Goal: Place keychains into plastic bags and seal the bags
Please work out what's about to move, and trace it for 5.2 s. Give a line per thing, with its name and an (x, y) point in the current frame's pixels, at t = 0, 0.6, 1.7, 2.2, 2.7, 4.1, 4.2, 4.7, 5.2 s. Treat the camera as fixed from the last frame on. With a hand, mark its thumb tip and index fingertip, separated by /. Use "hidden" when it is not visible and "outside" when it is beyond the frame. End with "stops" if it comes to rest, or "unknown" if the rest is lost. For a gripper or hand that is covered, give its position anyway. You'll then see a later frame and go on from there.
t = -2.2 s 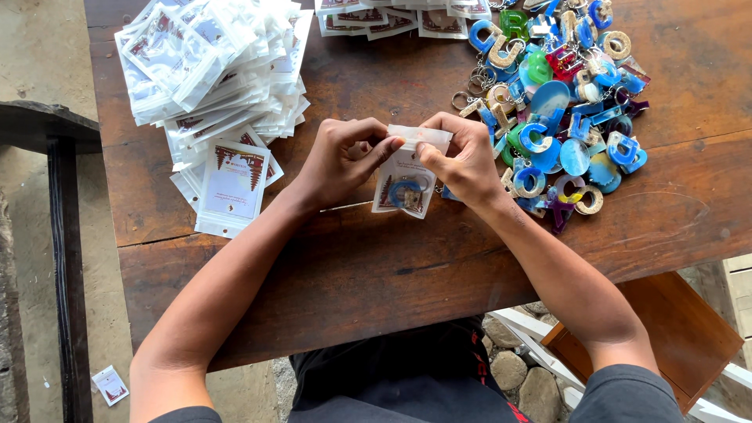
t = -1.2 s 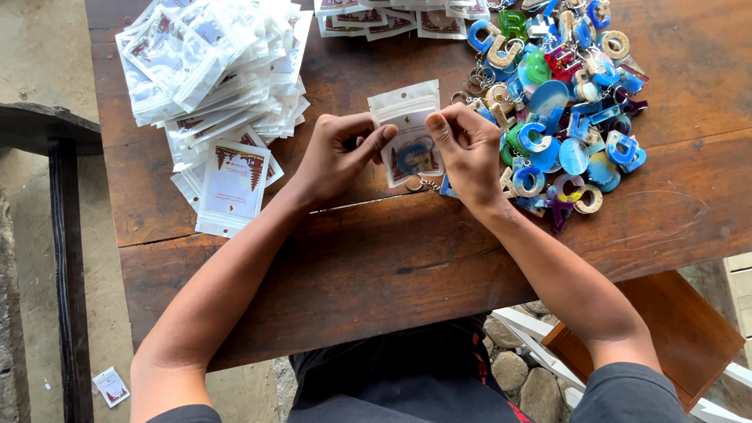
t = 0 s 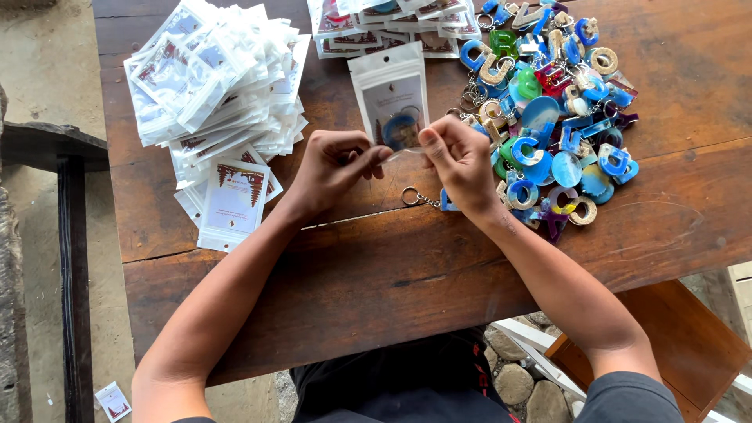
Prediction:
clear bag with blue round letter keychain: (392, 100) (393, 100) (376, 105) (377, 105) (380, 107) (386, 109) stops
left hand: (394, 151)/(385, 173) (383, 140)/(375, 162) (397, 150)/(387, 157) (397, 149)/(377, 160) (394, 150)/(387, 137) (392, 148)/(393, 130) stops
right hand: (427, 128)/(422, 149) (417, 128)/(419, 158) (401, 148)/(407, 168) (403, 142)/(404, 152) (401, 146)/(404, 161) (399, 154)/(406, 173) (400, 149)/(404, 170) (410, 138)/(403, 148) (404, 146)/(405, 154)

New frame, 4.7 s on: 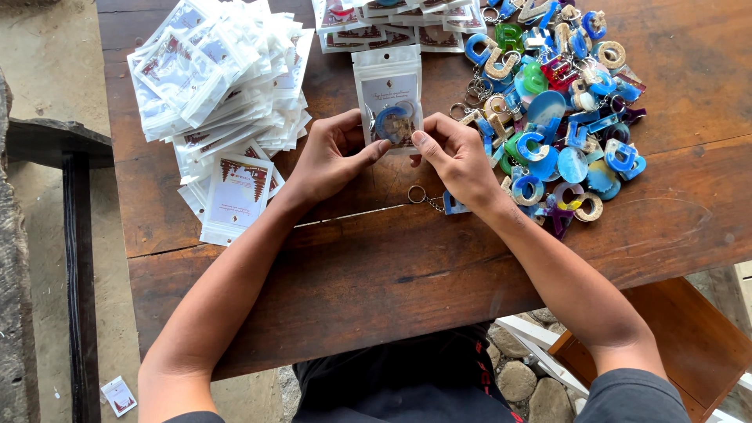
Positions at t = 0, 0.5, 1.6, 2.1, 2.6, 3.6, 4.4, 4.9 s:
left hand: (396, 140)/(394, 130) (394, 142)/(397, 126) (394, 142)/(393, 126) (399, 153)/(394, 127) (400, 158)/(393, 133) (398, 153)/(397, 124) (400, 151)/(396, 123) (387, 133)/(391, 124)
right hand: (414, 132)/(408, 143) (408, 141)/(409, 149) (406, 143)/(407, 150) (404, 144)/(406, 145) (407, 143)/(409, 140) (413, 132)/(412, 129) (421, 127)/(424, 156) (421, 123)/(413, 149)

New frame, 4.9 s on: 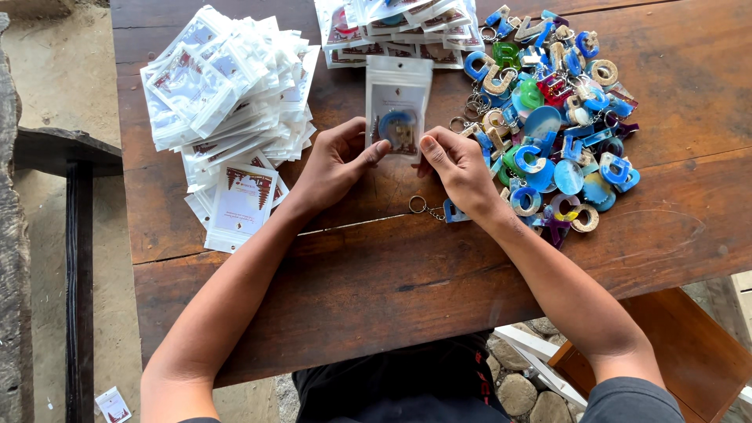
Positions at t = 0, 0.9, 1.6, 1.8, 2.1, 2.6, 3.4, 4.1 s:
clear bag with blue round letter keychain: (396, 108) (392, 132) (387, 130) (382, 129) stops
clear bag with blue and gold letter keychain: hidden (385, 1) (385, 1) (385, 1) (385, 1) outside outside outside
left hand: (389, 145)/(393, 136) (372, 125)/(376, 155) (362, 121)/(374, 146) (361, 118)/(369, 146) (358, 124)/(348, 154) (365, 124)/(355, 148) stops
right hand: (423, 135)/(414, 160) (401, 155)/(404, 158) (409, 155)/(404, 159) (427, 132)/(410, 136) (421, 68)/(416, 63) (387, 30)/outside outside (358, 15)/outside

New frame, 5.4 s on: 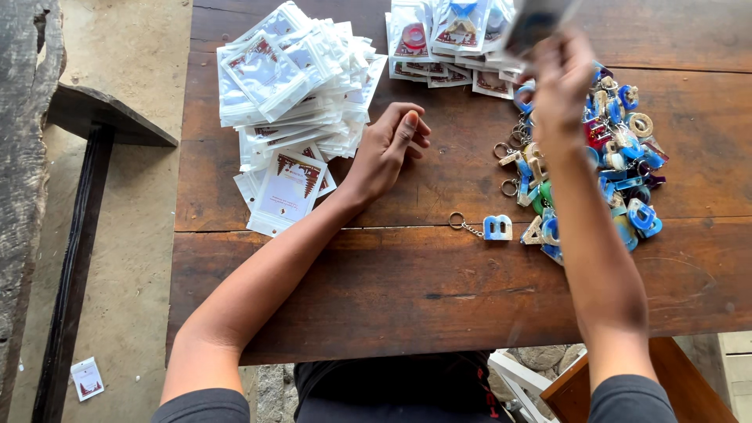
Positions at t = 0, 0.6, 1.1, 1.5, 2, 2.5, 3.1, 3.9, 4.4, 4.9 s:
clear bag with blue round letter keychain: (538, 21) (525, 47) hidden hidden hidden hidden hidden hidden hidden hidden
empty white printed zip bag: (287, 194) (287, 194) (287, 194) (287, 194) (283, 210) (291, 197) (463, 155) (439, 184) (449, 175) (443, 171)
left hand: (414, 117)/(425, 116) (417, 120)/(429, 133) (425, 135)/(434, 139) (372, 162)/(367, 144) (436, 164)/(435, 158) (436, 164)/(433, 160) (442, 167)/(438, 152) (427, 139)/(441, 139) (428, 131)/(442, 157) (436, 135)/(441, 151)
right hand: (546, 36)/(540, 35) (540, 58)/(544, 55) (518, 40)/(518, 28) (340, 156)/(318, 159) (294, 220)/(252, 196) (287, 206)/(280, 185) (467, 159)/(473, 150) (445, 181)/(450, 176) (457, 168)/(468, 148) (463, 162)/(480, 138)

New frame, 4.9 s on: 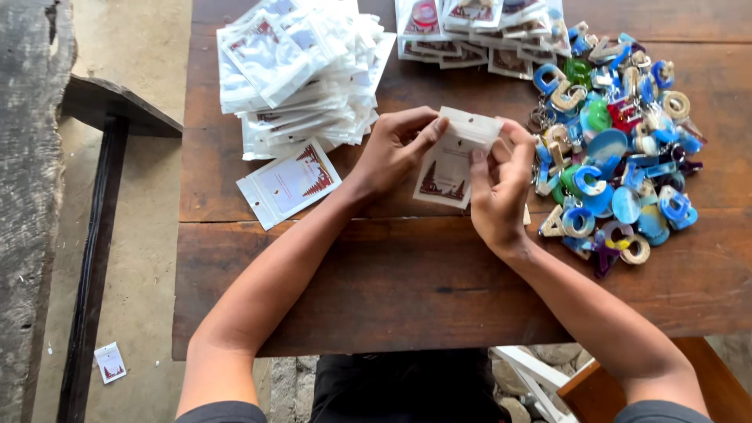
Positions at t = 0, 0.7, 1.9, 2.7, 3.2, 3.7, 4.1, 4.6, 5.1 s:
empty white printed zip bag: (455, 159) (447, 147) (438, 159) (430, 172) (425, 185) (425, 184) (422, 186) (422, 190) (429, 192)
left hand: (447, 119)/(453, 137) (434, 102)/(463, 118) (442, 125)/(457, 103) (456, 144)/(468, 126) (460, 156)/(472, 138) (468, 159)/(475, 173) (467, 174)/(476, 184) (474, 166)/(471, 190) (469, 162)/(467, 189)
right hand: (476, 149)/(496, 122) (466, 153)/(486, 118) (459, 157)/(469, 120) (468, 168)/(476, 146) (460, 177)/(473, 150) (466, 175)/(488, 140) (440, 195)/(468, 125) (433, 187)/(459, 124) (443, 183)/(455, 132)

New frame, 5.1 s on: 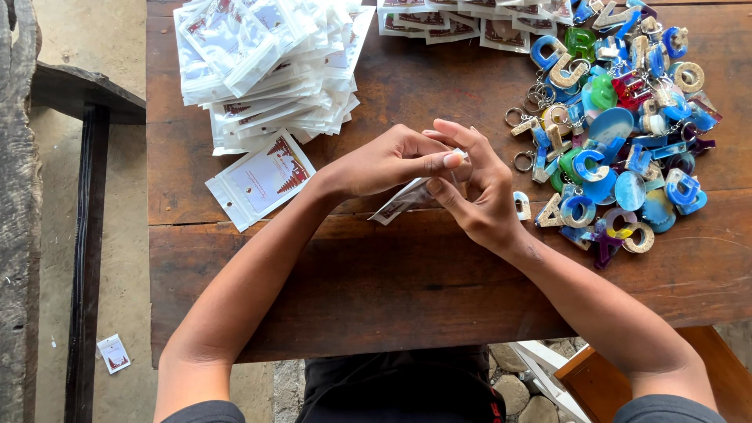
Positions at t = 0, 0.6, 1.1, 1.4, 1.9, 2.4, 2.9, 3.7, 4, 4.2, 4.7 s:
empty white printed zip bag: (414, 192) (418, 165) (416, 157) (416, 152) (399, 126) (400, 126) (410, 140) (419, 159) (415, 152) stops
blue and white letter B keychain: (521, 206) (521, 206) (512, 213) (491, 194) (460, 152) (446, 155) (464, 144) (491, 119) (484, 131) (486, 130) (490, 137)
left hand: (456, 159)/(455, 187) (434, 122)/(469, 139) (429, 107)/(463, 135) (420, 101)/(462, 128) (380, 73)/(437, 87) (385, 75)/(437, 90) (409, 90)/(455, 115) (430, 129)/(457, 121) (422, 112)/(453, 111) (421, 109)/(453, 112) (420, 111)/(453, 118)
right hand: (429, 181)/(442, 123) (514, 125)/(502, 125) (510, 232)/(488, 203) (482, 204)/(481, 177) (463, 152)/(460, 127) (444, 162)/(453, 134) (458, 153)/(470, 125) (482, 122)/(490, 96) (478, 127)/(481, 111) (476, 126)/(481, 112) (471, 134)/(472, 119)

